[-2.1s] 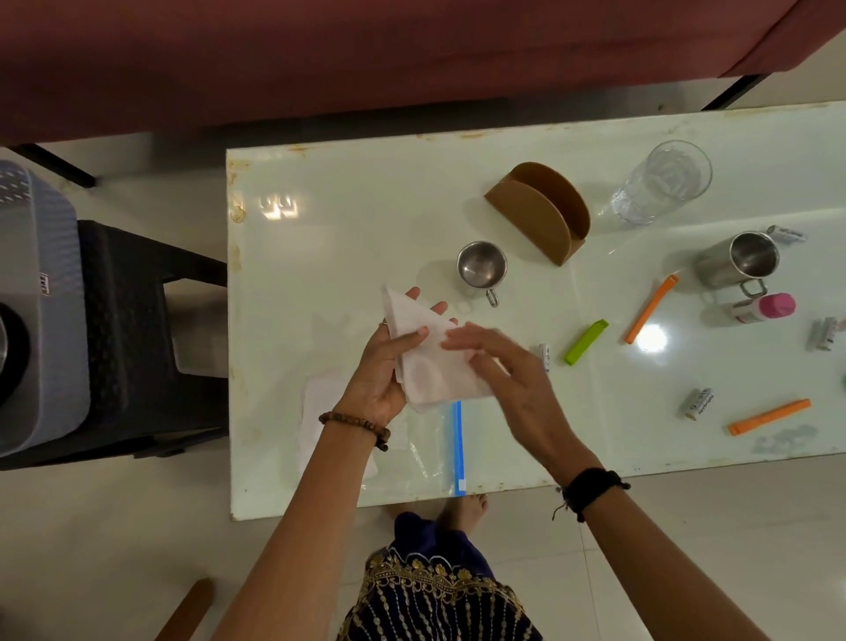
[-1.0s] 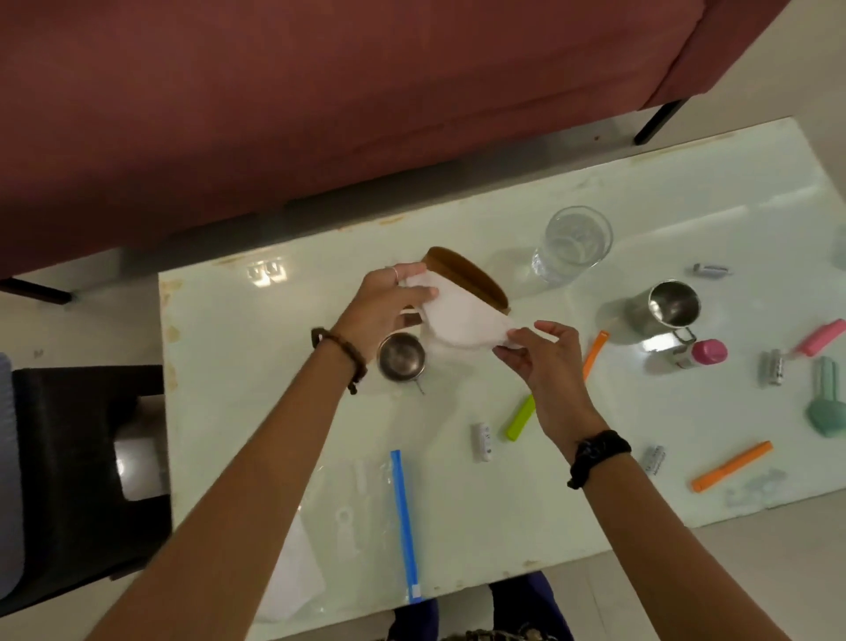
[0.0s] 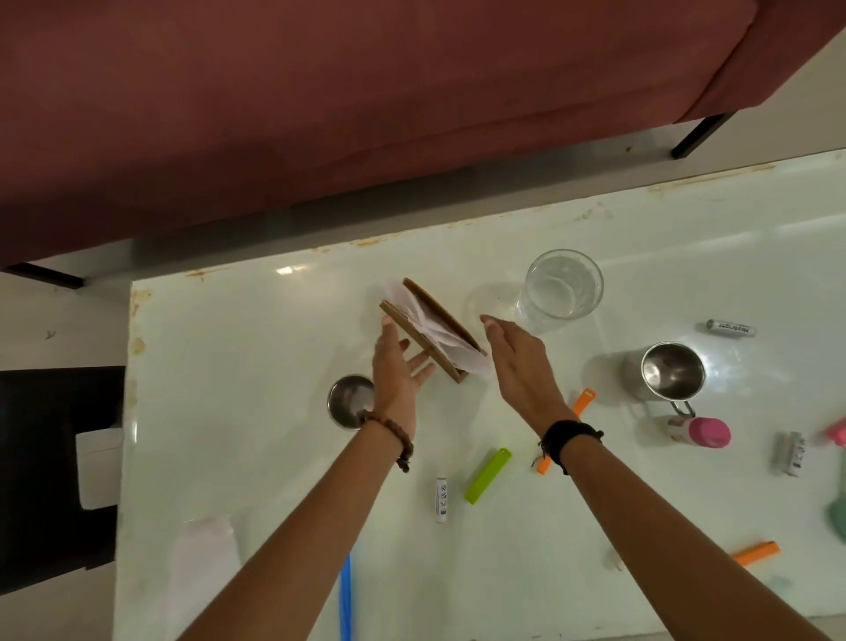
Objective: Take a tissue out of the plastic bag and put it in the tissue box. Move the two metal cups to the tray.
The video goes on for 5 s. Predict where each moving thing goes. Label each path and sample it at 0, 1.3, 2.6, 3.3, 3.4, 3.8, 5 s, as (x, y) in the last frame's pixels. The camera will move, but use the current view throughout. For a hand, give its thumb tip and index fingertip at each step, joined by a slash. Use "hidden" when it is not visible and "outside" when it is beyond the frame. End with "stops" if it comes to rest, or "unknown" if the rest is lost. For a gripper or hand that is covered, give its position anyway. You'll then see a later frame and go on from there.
small steel cup: (352, 400) (352, 400) (409, 423) (35, 488) outside outside outside
small steel cup: (666, 373) (666, 373) (653, 376) (185, 448) (77, 442) outside outside
left hand: (390, 318)/(401, 323) (412, 425)/(423, 414) (425, 451)/(432, 450) (47, 516)/(56, 544) outside outside outside
right hand: (494, 323)/(482, 330) (504, 394)/(500, 375) (648, 399)/(627, 412) (175, 472)/(171, 534) (49, 462)/(76, 516) outside outside

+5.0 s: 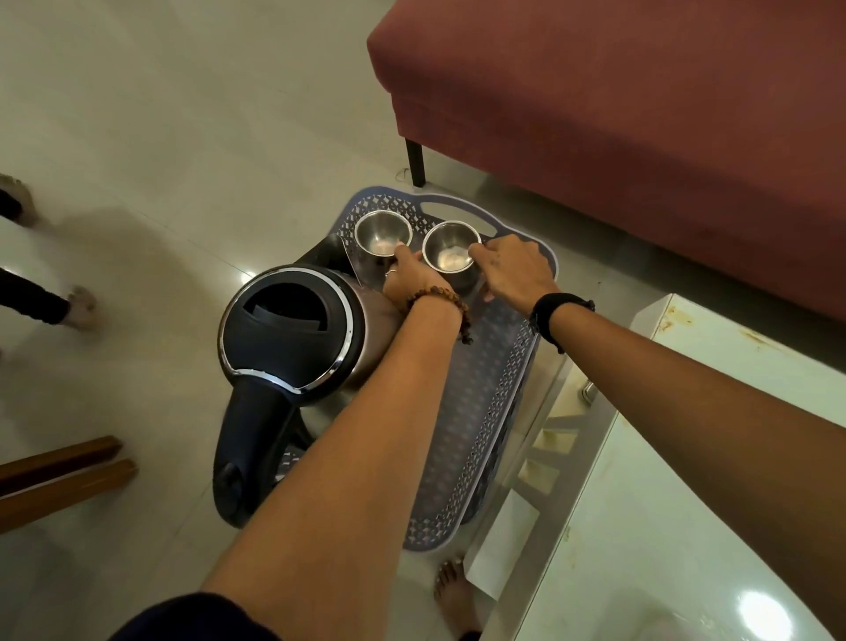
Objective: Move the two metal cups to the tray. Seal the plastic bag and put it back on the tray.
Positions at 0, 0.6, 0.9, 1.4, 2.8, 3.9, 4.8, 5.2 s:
clear zip bag with blue seal: outside outside outside outside outside outside outside (694, 393)
left hand: (408, 245)/(432, 249) (409, 250)/(399, 270) (532, 367)/(499, 323) outside outside outside (736, 620)/(755, 618) (547, 402)/(564, 402)
right hand: (477, 251)/(483, 279) (483, 253)/(487, 281) (573, 327)/(557, 337) outside outside outside outside (752, 495)/(788, 427)

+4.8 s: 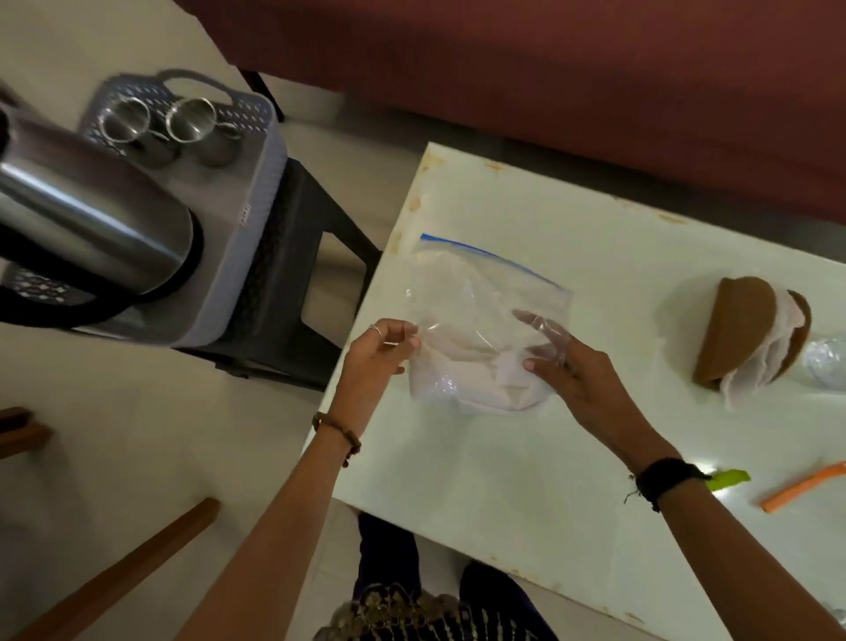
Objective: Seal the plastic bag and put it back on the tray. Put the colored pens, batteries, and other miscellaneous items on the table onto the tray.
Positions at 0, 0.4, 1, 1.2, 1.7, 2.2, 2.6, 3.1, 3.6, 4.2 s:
clear zip bag with blue seal: (486, 328) (265, 135) (127, 98) (120, 100) (115, 97) (126, 110) stops
lime green clip: (727, 480) (727, 480) (727, 480) (727, 480) (727, 480) (727, 480) (727, 480) (727, 480) (763, 485) (825, 497)
left hand: (414, 341)/(420, 333) (182, 173)/(183, 164) (179, 172)/(125, 128) (186, 184)/(133, 142) (198, 182)/(147, 139) (417, 321)/(426, 294) (675, 496)/(690, 494) (744, 507)/(741, 465) (777, 500)/(780, 481) (835, 504)/outside
right hand: (526, 359)/(514, 313) (303, 193)/(286, 124) (177, 146)/(145, 109) (166, 165)/(156, 129) (191, 149)/(184, 138) (468, 321)/(444, 309) (748, 522)/(729, 508) outside outside outside

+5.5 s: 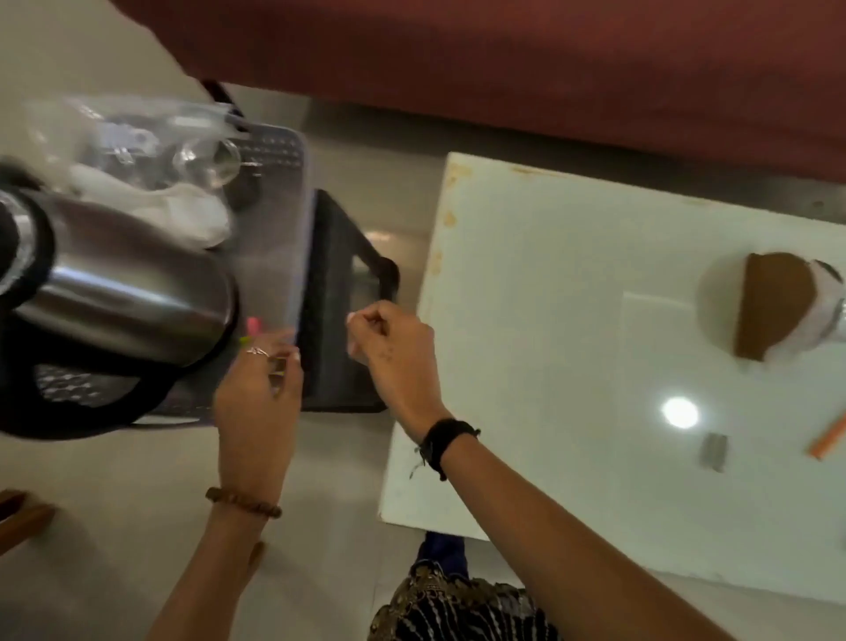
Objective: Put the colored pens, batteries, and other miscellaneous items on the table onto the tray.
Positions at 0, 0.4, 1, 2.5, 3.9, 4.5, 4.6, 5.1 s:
long orange clip: (829, 437) (829, 437) (829, 437) hidden (825, 419) (830, 445) (767, 409) (261, 297)
long orange clip: outside outside outside hidden outside outside (803, 464) (313, 296)
white battery: (714, 451) (722, 454) (735, 458) (249, 368) hidden hidden hidden hidden
white battery: outside outside outside hidden hidden hidden hidden (280, 357)
left hand: (291, 352)/(289, 333) (715, 442)/(729, 444) (761, 469)/(751, 459) (240, 370)/(236, 365) outside/(845, 427) outside (792, 450)/(809, 428) (261, 342)/(252, 314)
right hand: (353, 316)/(349, 336) (768, 448)/(749, 447) outside (260, 334)/(254, 334) outside outside (810, 463)/(793, 458) (314, 290)/(336, 266)

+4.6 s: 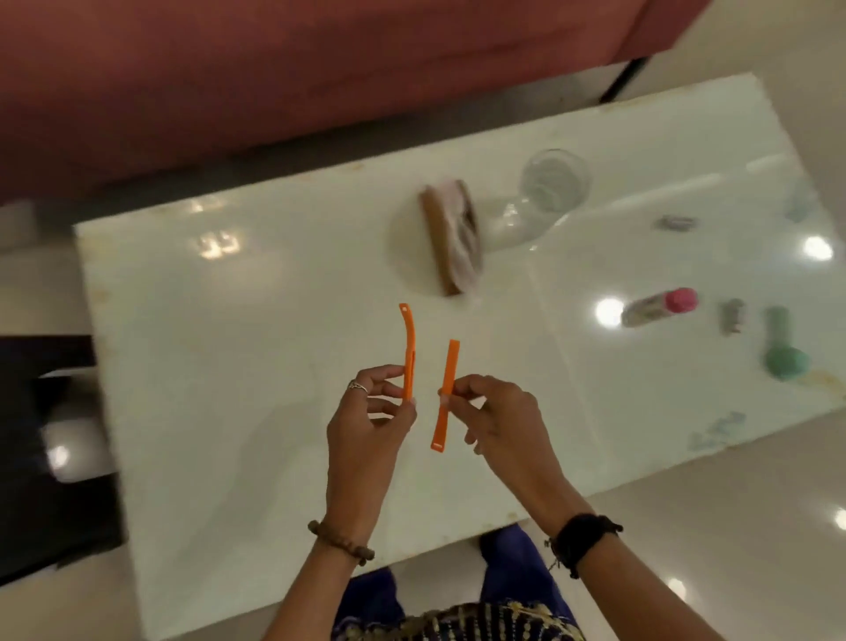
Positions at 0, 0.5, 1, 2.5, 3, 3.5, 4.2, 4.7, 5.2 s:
long orange clip: (410, 354) outside outside outside outside outside outside outside hidden
long orange clip: (446, 395) outside outside stops
white battery: (678, 223) hidden hidden (678, 209) (674, 232) outside outside outside outside
white battery: (734, 316) hidden hidden (735, 311) (720, 275) (40, 405) outside outside outside
left hand: (410, 394)/(408, 368) outside outside (672, 218)/(680, 215) (667, 247)/(681, 242) outside outside outside (555, 363)/(556, 339)
right hand: (445, 393)/(439, 393) outside outside (737, 305)/(741, 308) (720, 262)/(728, 261) (17, 399)/(20, 386) outside outside (602, 311)/(598, 314)

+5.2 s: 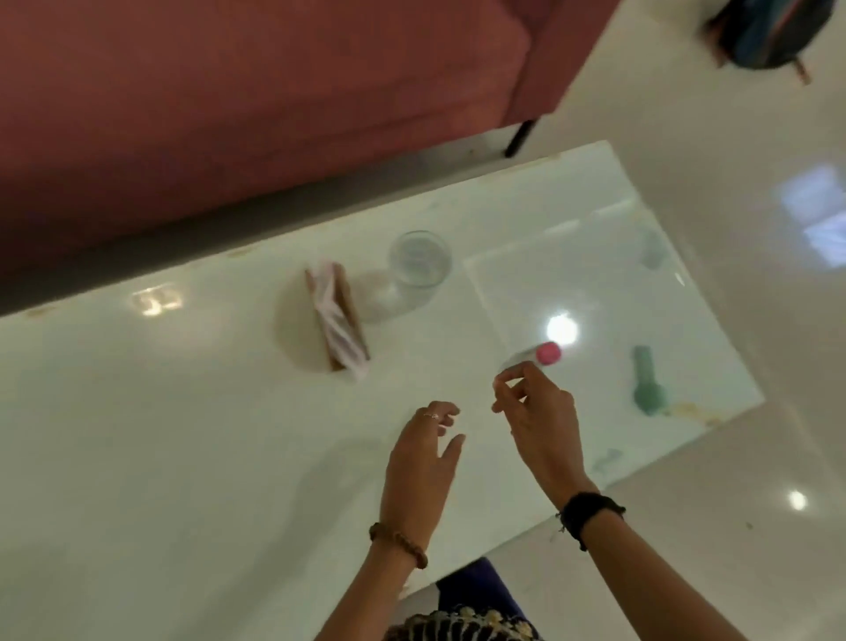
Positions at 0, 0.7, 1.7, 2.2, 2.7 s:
small white bottle with pink cap: (543, 354) (570, 369) outside outside outside
mint green scoop: (646, 385) (654, 381) outside outside outside
left hand: (462, 431)/(462, 408) (588, 375)/(587, 355) outside outside outside
right hand: (499, 381)/(495, 384) (671, 400)/(668, 385) outside outside outside

